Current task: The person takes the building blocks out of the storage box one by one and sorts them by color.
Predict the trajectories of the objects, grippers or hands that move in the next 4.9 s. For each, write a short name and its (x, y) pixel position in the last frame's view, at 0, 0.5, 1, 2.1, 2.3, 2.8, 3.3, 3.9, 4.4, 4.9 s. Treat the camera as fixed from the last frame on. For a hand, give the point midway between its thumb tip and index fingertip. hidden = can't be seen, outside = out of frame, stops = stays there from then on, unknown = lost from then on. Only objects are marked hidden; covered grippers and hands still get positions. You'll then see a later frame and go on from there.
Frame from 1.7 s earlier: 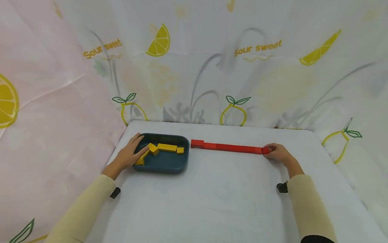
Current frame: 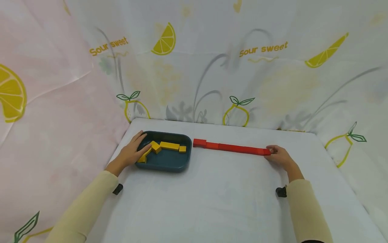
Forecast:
right hand: (263, 152) (264, 151) (267, 133) (194, 134) (184, 134) (163, 144) (155, 153) (154, 150) (155, 152) (151, 148)

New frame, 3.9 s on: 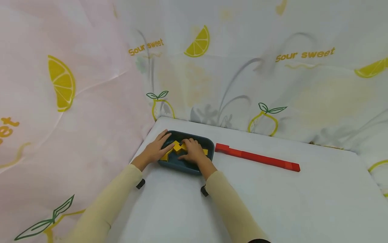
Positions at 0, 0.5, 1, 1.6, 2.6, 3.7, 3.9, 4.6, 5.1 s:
long yellow block: (187, 148) (187, 152) (185, 148) (185, 143) (200, 151) (224, 162) (221, 165) stops
right hand: (176, 150) (178, 151) (175, 148) (175, 143) (191, 152) (215, 161) (213, 164) stops

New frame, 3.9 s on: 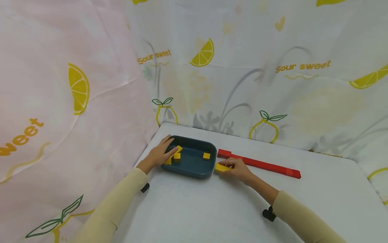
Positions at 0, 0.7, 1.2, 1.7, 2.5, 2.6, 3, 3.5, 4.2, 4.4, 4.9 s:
right hand: (216, 168) (214, 170) (215, 170) (215, 171) (215, 170) (215, 170) (217, 157) (194, 150) (177, 153) (176, 153) (168, 153)

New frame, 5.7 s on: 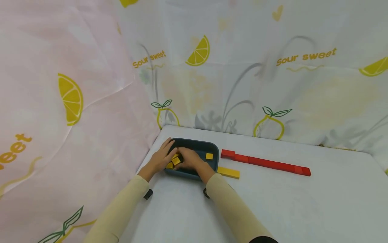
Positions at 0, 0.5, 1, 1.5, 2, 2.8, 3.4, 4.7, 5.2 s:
long yellow block: (174, 157) (175, 159) (178, 158) (180, 157) (182, 152) (187, 148) (192, 152) (249, 168) (253, 171)
right hand: (170, 160) (176, 155) (175, 158) (176, 157) (176, 153) (181, 149) (186, 154) (241, 169) (246, 172)

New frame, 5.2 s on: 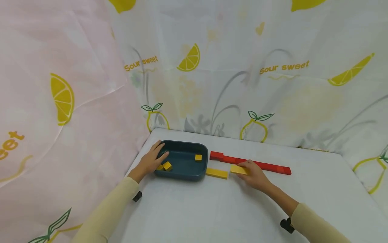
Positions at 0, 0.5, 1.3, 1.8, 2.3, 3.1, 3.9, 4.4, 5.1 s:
long yellow block: (239, 170) (239, 175) stops
right hand: (234, 172) (234, 176) (232, 179) (231, 178) (230, 178) (230, 178) (224, 165) (208, 163) (182, 160)

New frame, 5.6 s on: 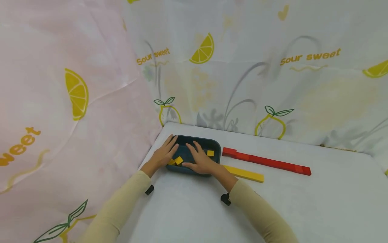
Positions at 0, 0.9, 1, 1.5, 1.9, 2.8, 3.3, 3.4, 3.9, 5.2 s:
small yellow cube: (179, 161) (179, 161) (180, 162) (183, 158) (186, 154) (206, 153) (220, 160) (224, 161) (242, 168) (270, 179)
right hand: (181, 153) (174, 163) (175, 164) (175, 159) (179, 156) (197, 157) (211, 163) (214, 164) (232, 169) (262, 181)

